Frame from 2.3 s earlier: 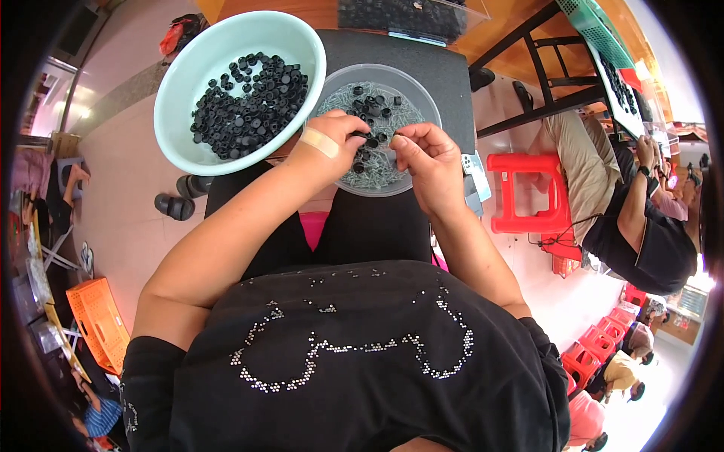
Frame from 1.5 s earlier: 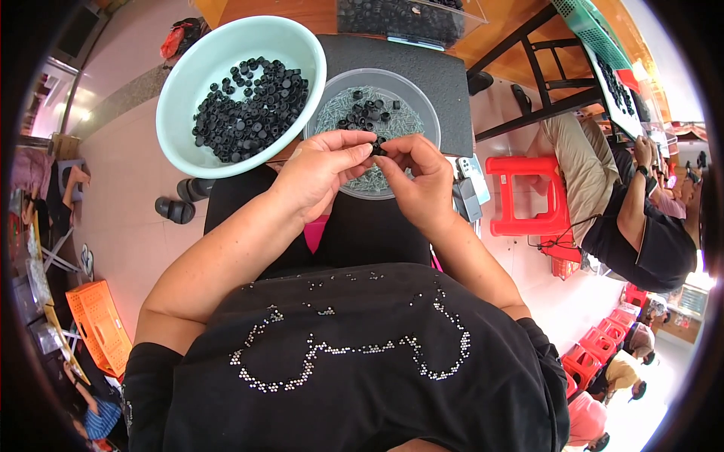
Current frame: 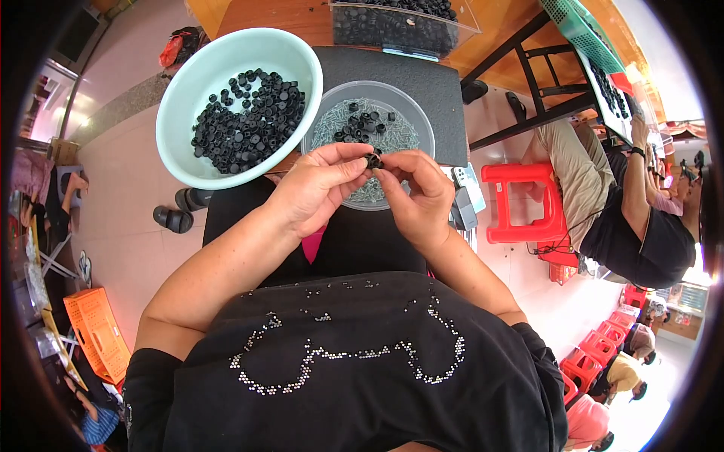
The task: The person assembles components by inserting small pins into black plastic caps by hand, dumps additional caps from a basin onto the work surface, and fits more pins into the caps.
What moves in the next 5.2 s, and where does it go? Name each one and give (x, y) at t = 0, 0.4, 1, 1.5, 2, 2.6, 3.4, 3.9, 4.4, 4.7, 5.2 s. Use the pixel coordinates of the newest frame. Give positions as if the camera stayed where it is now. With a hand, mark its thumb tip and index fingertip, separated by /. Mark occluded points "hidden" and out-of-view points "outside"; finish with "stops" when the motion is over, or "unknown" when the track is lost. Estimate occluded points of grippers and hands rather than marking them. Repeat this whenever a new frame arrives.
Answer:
small black plastic cap: (373, 160) (374, 159) (374, 162) (371, 170) (369, 176) (356, 181) (371, 176) (366, 168) (365, 169) (363, 176) hidden
left hand: (363, 157)/(372, 147) (364, 157)/(373, 146) (366, 159)/(376, 148) (367, 176)/(377, 159) (368, 185)/(377, 167) (354, 193)/(364, 165) (298, 205)/(307, 179) (291, 215)/(295, 193) stops
right hand: (382, 170)/(389, 156) (385, 169)/(388, 154) (385, 172)/(387, 157) (381, 178)/(384, 168) (377, 180)/(384, 171) (359, 186)/(365, 180) (369, 185)/(380, 168) (363, 179)/(367, 159) (366, 178)/(368, 158) (376, 173)/(375, 169) (388, 83)/(385, 86)

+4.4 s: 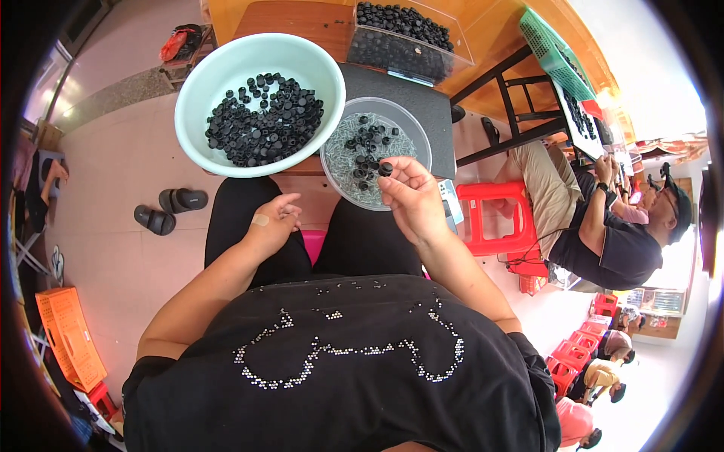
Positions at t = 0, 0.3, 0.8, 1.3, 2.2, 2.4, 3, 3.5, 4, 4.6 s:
small black plastic cap: hidden hidden hidden hidden (354, 144) (350, 165) (324, 190) (329, 190) (368, 175) (342, 170)
left hand: (297, 213)/(302, 193) (298, 212)/(303, 194) (297, 210)/(301, 194) (298, 210)/(302, 196) (355, 163)/(358, 157) (354, 169)/(357, 161) (323, 179)/(327, 180) (331, 178)/(336, 178) (369, 166)/(371, 165) (342, 161)/(347, 162)
right hand: (386, 177)/(388, 161) (388, 176)/(387, 173) (399, 101)/(396, 104) (378, 164)/(381, 151) (410, 159)/(410, 149) (401, 167)/(398, 158) (392, 146)/(391, 139) (380, 156)/(384, 151) (375, 170)/(379, 157) (369, 164)/(367, 162)

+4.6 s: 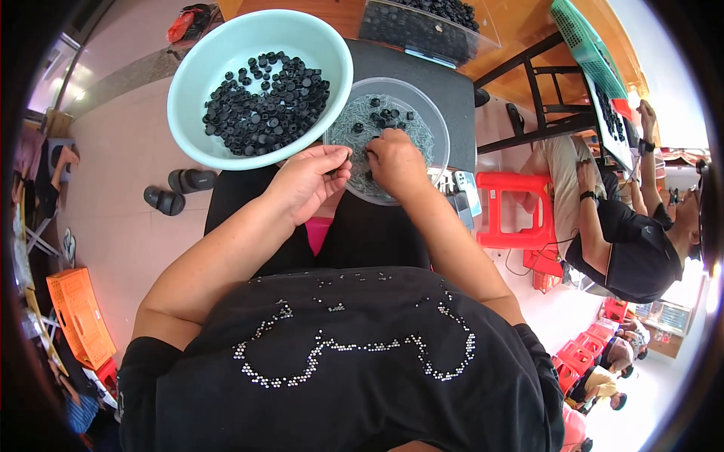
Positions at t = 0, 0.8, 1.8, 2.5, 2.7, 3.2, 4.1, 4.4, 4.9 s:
small black plastic cap: (345, 159) (358, 160) (365, 172) (364, 171) (347, 178) (360, 167) (365, 169) stops
left hand: (345, 151)/(351, 151) (352, 155)/(360, 152) (357, 167)/(365, 164) (359, 166)/(368, 160) (352, 169)/(363, 160) (359, 170)/(369, 152) stops
right hand: (377, 151)/(376, 150) (379, 162)/(377, 157) (378, 170)/(375, 167) (371, 175)/(371, 162) (376, 173)/(378, 162) (377, 174)/(378, 162) stops

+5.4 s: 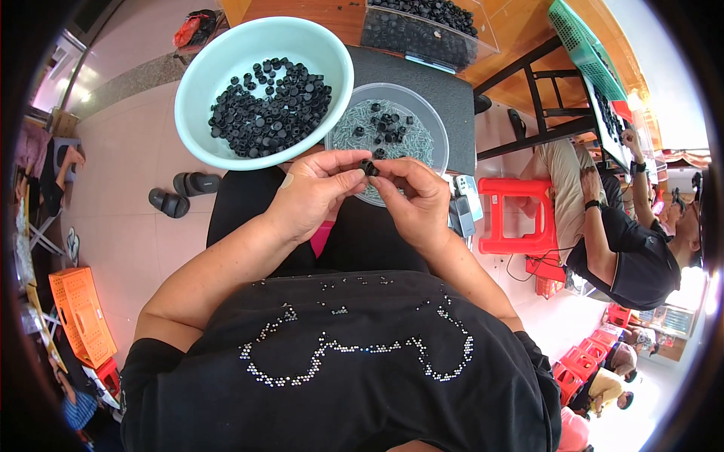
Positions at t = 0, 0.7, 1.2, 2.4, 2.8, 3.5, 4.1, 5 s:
small black plastic cap: (369, 167) (369, 168) (369, 168) (371, 179) (364, 182) (357, 181) (369, 184) (367, 173)
left hand: (361, 170)/(373, 153) (364, 172)/(373, 153) (359, 165)/(368, 154) (366, 183)/(378, 165) (361, 184)/(373, 167) (354, 185)/(366, 163) (364, 193)/(381, 167) (365, 178)/(376, 160)
right hand: (379, 179)/(379, 162) (381, 176)/(383, 161) (382, 176)/(382, 162) (377, 185)/(380, 169) (370, 189)/(373, 182) (366, 186)/(365, 179) (384, 180)/(376, 173) (372, 189)/(376, 163)

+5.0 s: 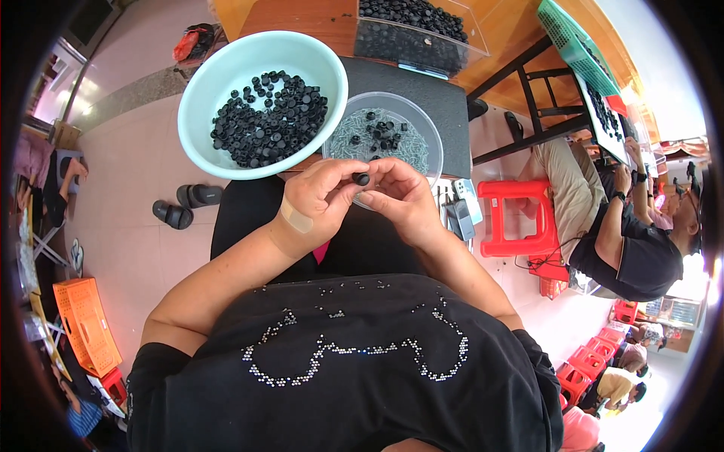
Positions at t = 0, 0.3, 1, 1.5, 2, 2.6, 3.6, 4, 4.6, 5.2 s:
small black plastic cap: hidden hidden hidden hidden hidden hidden (325, 118) (363, 154) hidden hidden
left hand: (359, 183)/(369, 165) (351, 186)/(365, 170) (338, 207)/(351, 180) (342, 206)/(355, 191) (344, 208)/(355, 195) (270, 138)/(271, 127) (331, 122)/(336, 112) (361, 148)/(372, 145) (361, 144)/(364, 137) (283, 88)/(283, 82)
right hand: (366, 193)/(370, 169) (363, 194)/(365, 172) (429, 61)/(432, 52) (384, 169)/(385, 161) (400, 162)/(402, 161) (416, 148)/(419, 148) (412, 147)/(407, 142) (395, 155)/(391, 149) (405, 148)/(402, 146) (406, 159)/(405, 151)

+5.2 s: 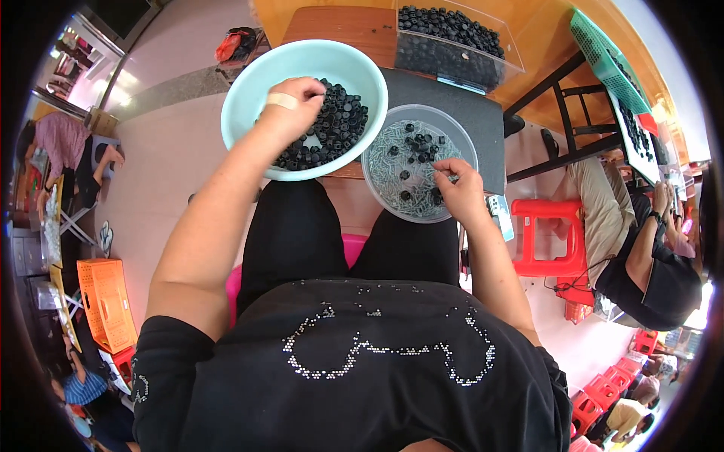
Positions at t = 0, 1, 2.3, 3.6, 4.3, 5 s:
mint green plastic basin: (304, 110) (305, 98) (518, 118) (525, 131) (467, 106) (488, 106)
clear round bowl of pins: (420, 163) (418, 158) (392, 153) (293, 110) stops
dark gray work mat: (446, 102) (446, 102) (446, 102) (418, 127) (415, 178) (415, 178)
left hand: (325, 95)/(325, 89) (253, 160)/(258, 149) (348, 169)/(357, 158) (365, 161)/(371, 155) (376, 187)/(380, 148) (405, 189)/(402, 136)
right hand: (442, 172)/(442, 164) (469, 162)/(481, 154) (523, 184)/(517, 181) (525, 184)/(524, 180) (492, 169)/(492, 164) (509, 171)/(513, 166)

